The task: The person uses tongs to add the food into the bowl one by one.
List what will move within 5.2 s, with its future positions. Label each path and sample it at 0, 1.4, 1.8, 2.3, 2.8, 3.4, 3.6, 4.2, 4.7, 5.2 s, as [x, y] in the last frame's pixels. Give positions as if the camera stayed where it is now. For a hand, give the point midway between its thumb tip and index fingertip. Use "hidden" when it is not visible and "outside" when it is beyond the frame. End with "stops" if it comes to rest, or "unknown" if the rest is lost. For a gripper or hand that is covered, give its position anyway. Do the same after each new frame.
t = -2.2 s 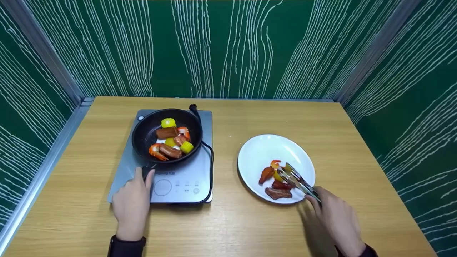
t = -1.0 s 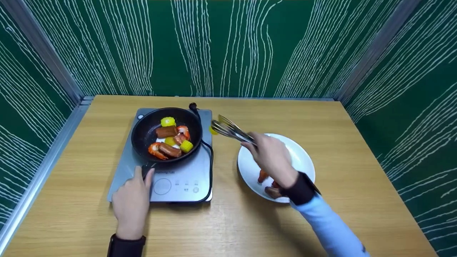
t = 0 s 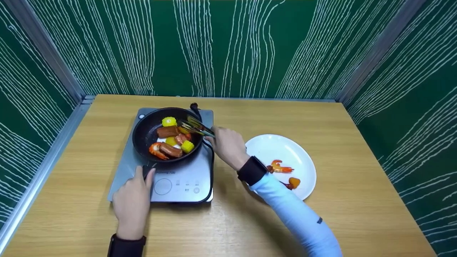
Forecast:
metal tongs: [202, 130] [205, 138] [224, 149] [267, 175] [289, 186] [286, 184] [284, 183] [279, 180] [275, 177] [260, 155]
orange-brown chicken wing: [270, 169] [270, 169] [270, 169] [270, 169] [270, 169] [267, 176] [265, 176] [259, 178] [257, 175] [241, 154]
right hand: [219, 137] [223, 141] [241, 156] [280, 179] [305, 193] [302, 193] [300, 193] [297, 192] [295, 190] [277, 167]

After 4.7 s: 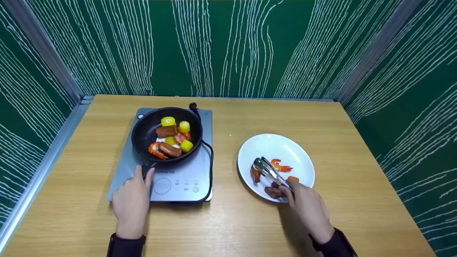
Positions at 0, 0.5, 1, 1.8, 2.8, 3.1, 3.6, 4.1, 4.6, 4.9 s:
metal tongs: [274, 176] [259, 154] [220, 132] [207, 134] [214, 143] [230, 154] [272, 170] [297, 171] stops
orange-brown chicken wing: [256, 173] [240, 153] [200, 134] [192, 132] stops
right hand: [294, 188] [276, 165] [237, 141] [225, 138] [232, 149] [248, 160] [289, 175] [314, 178] stops

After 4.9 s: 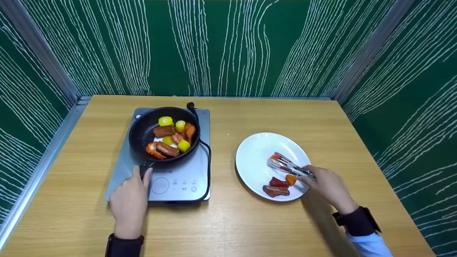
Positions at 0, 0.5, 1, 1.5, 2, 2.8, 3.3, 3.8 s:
metal tongs: [293, 168] [291, 166] [279, 158] [232, 137] [187, 132] [182, 142] [183, 146] [196, 151]
orange shrimp: [278, 162] [276, 164] [263, 157] [218, 137] [175, 137] [168, 140] stops
right hand: [309, 174] [307, 173] [295, 166] [251, 144] [209, 140] [199, 145] [202, 148] [215, 156]

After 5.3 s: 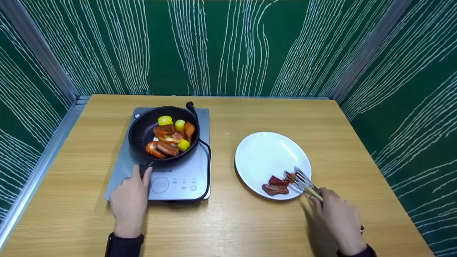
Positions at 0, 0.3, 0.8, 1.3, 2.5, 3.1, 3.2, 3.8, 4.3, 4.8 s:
metal tongs: [306, 186] [306, 186] [304, 183] [280, 165] [191, 146] [191, 147] [191, 147] [195, 148] [215, 154] [275, 175]
small orange food chunk: [291, 177] [290, 177] [288, 174] [264, 155] [175, 144] hidden hidden hidden [178, 149] [178, 149]
right hand: [325, 195] [323, 197] [320, 192] [297, 174] [210, 152] [210, 152] [210, 152] [212, 154] [232, 159] [290, 179]

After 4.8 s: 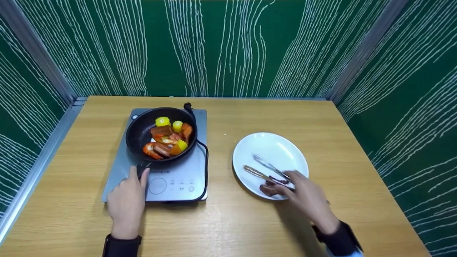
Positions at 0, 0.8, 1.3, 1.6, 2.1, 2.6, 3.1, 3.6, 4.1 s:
metal tongs: [273, 175] [300, 187] [300, 186] [292, 184] [278, 169] [235, 145] [201, 138] [196, 143] [198, 144]
dark red meat piece: [276, 181] [274, 177] [273, 174] [265, 173] [252, 159] [210, 139] [184, 133] [181, 136] [182, 137]
right hand: [288, 179] [315, 195] [313, 194] [306, 191] [293, 178] [254, 154] [220, 147] stops

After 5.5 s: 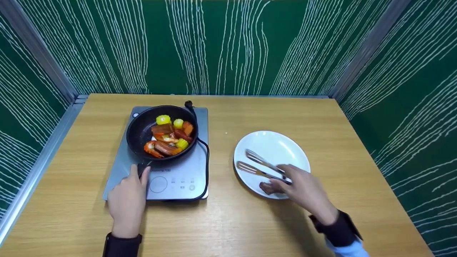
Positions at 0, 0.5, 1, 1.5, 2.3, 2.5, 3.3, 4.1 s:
metal tongs: [267, 170] [295, 190] [296, 187] [295, 185] [292, 177] [287, 174] [214, 145] [185, 152]
brown pork belly slice: [270, 188] [270, 188] [269, 183] [266, 179] [263, 168] [259, 165] [186, 138] [160, 146]
right hand: [282, 174] [310, 194] [310, 192] [309, 189] [307, 182] [303, 180] [236, 151] [204, 156]

